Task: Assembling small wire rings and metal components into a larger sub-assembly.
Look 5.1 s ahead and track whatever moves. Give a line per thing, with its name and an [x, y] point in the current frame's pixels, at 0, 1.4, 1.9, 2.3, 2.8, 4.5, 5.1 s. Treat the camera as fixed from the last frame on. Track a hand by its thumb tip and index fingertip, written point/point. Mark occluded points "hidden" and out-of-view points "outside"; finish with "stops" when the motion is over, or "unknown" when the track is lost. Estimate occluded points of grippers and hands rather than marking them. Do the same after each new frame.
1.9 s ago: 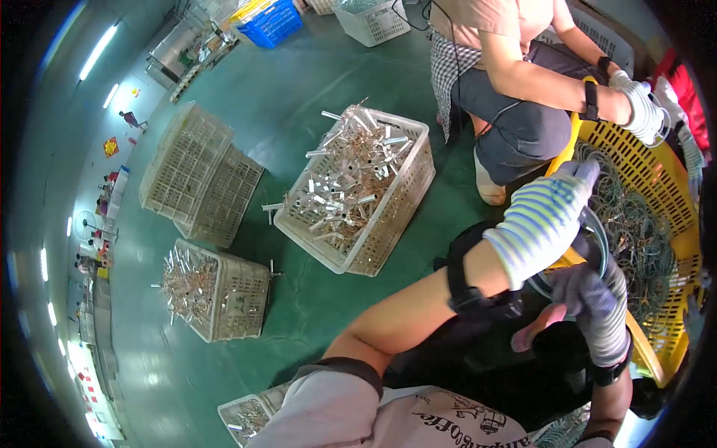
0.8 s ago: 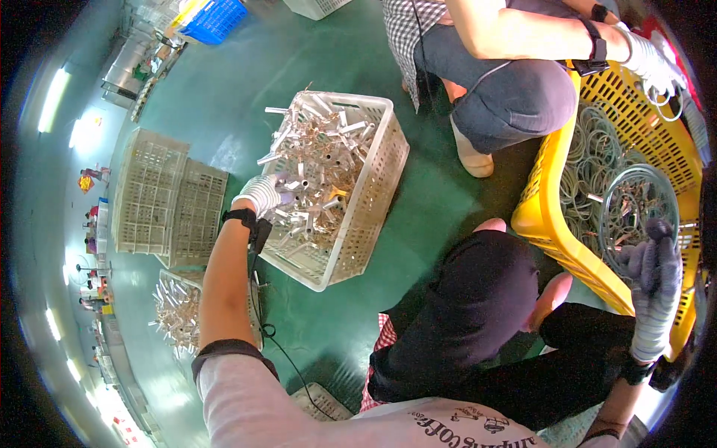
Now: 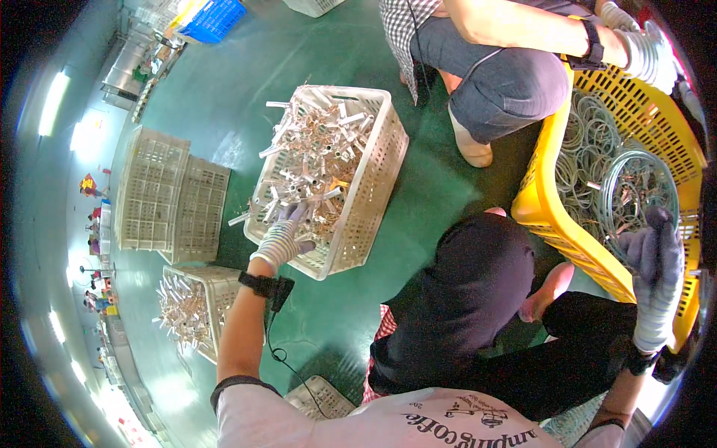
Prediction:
bunch of pale blue wire rings: [639, 205] [633, 202] [642, 210] [656, 216] [686, 229] [696, 224] [693, 214]
tangled bunch of metal prong parts: hidden [302, 196] [252, 200] [216, 186] [181, 166] [630, 224] [630, 224]
left hand: [309, 243]/[303, 201] [313, 202]/[308, 188] [261, 217]/[254, 200] [212, 210]/[201, 192] [169, 242]/[144, 175] [269, 225]/[250, 197] [298, 197]/[285, 159]
right hand: [672, 230]/[650, 210] [664, 224]/[643, 209] [668, 235]/[648, 216] [674, 243]/[656, 224] [696, 258]/[685, 233] unknown

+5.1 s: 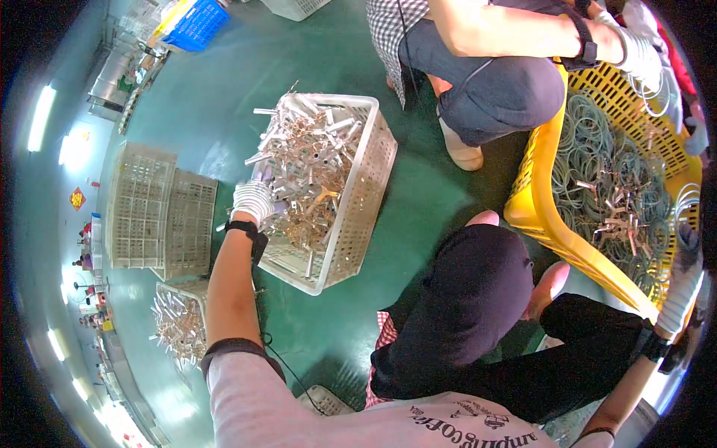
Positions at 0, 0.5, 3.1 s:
bunch of pale blue wire rings: [687, 208] [690, 211] [698, 225]
white plastic basket of metal parts: [322, 193] [322, 193] [334, 208]
left hand: [287, 208]/[271, 170] [284, 194]/[290, 181] [313, 277]/[309, 261]
right hand: [696, 246]/[693, 233] [699, 277]/[698, 267] unknown

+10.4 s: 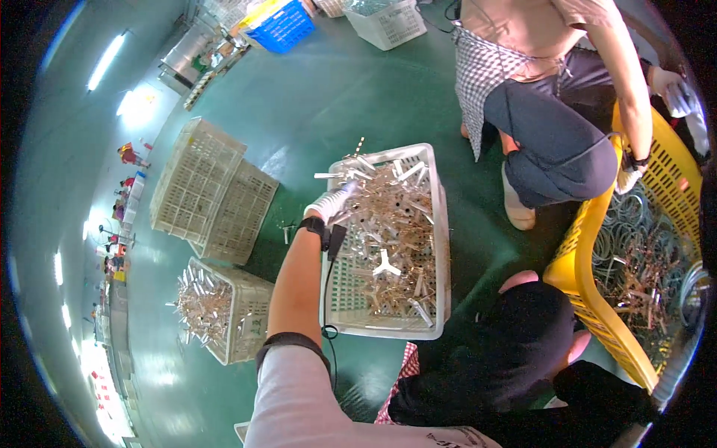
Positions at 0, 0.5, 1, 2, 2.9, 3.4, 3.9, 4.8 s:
bunch of pale blue wire rings: hidden [695, 297] hidden [695, 294] hidden hidden hidden [682, 330]
tangled bunch of metal prong parts: [351, 179] [341, 195] [338, 199] [317, 207] [223, 249] [667, 218] hidden hidden
left hand: [357, 185]/[354, 191] [351, 212]/[347, 209] [340, 219]/[339, 216] [307, 227]/[307, 219] [198, 287]/[178, 231] unknown

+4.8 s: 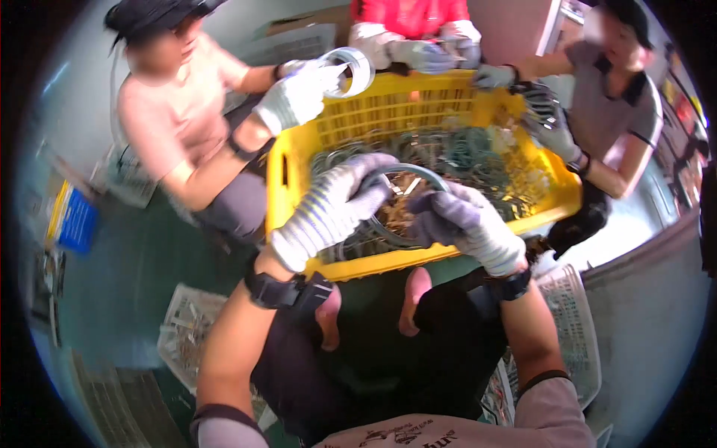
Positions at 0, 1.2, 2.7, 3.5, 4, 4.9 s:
bunch of pale blue wire rings: [406, 204] [420, 179] [314, 165] [306, 186] [309, 188] [344, 228]
Y-shaped metal bracket with wavy prongs: hidden hidden [319, 214] [374, 197] [375, 189] [418, 183]
left hand: [394, 195]/[401, 161] [203, 360]/[204, 358] [288, 171]/[308, 167] [284, 162]/[299, 163] [288, 178]/[305, 176] [336, 228]/[343, 171]
right hand: [450, 195]/[424, 205] [447, 171]/[429, 176] [406, 181]/[396, 168] [372, 213]/[363, 207] [383, 197]/[387, 210] [394, 187]/[379, 178]

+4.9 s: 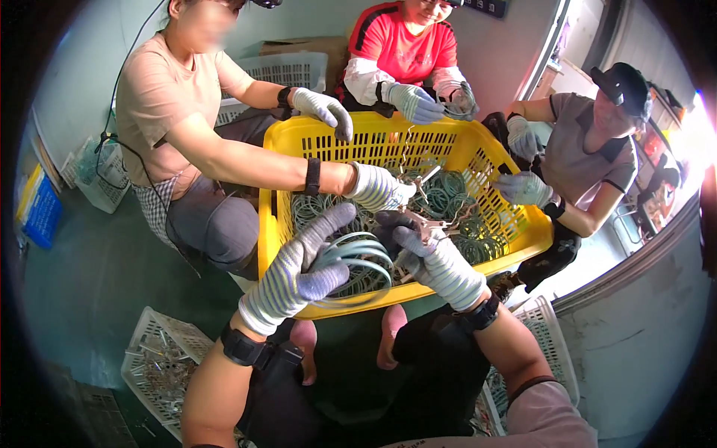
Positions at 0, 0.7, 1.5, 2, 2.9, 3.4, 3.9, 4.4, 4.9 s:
bunch of pale blue wire rings: [353, 269] [326, 253] [250, 284] [234, 286] [248, 289] [283, 297] [284, 293] [339, 323] [327, 298]
Y-shaped metal bracket with wavy prongs: [426, 228] [417, 229] [427, 225] [385, 266] [382, 252] [395, 227] [385, 231] [387, 228] [363, 250]
left hand: [348, 269]/[350, 213] [296, 215]/[304, 209] [273, 218]/[291, 219] [251, 212]/[263, 210] [271, 219]/[282, 214] [304, 262]/[301, 238] [304, 251]/[288, 222] [339, 275]/[331, 220] [335, 267]/[323, 234]
right hand: [398, 231]/[379, 221] [395, 238]/[377, 250] [404, 239]/[395, 229] [379, 291]/[369, 275] [386, 269]/[380, 247] [393, 246]/[394, 229] [385, 247]/[386, 228] [378, 242]/[369, 243] [373, 250]/[356, 266]

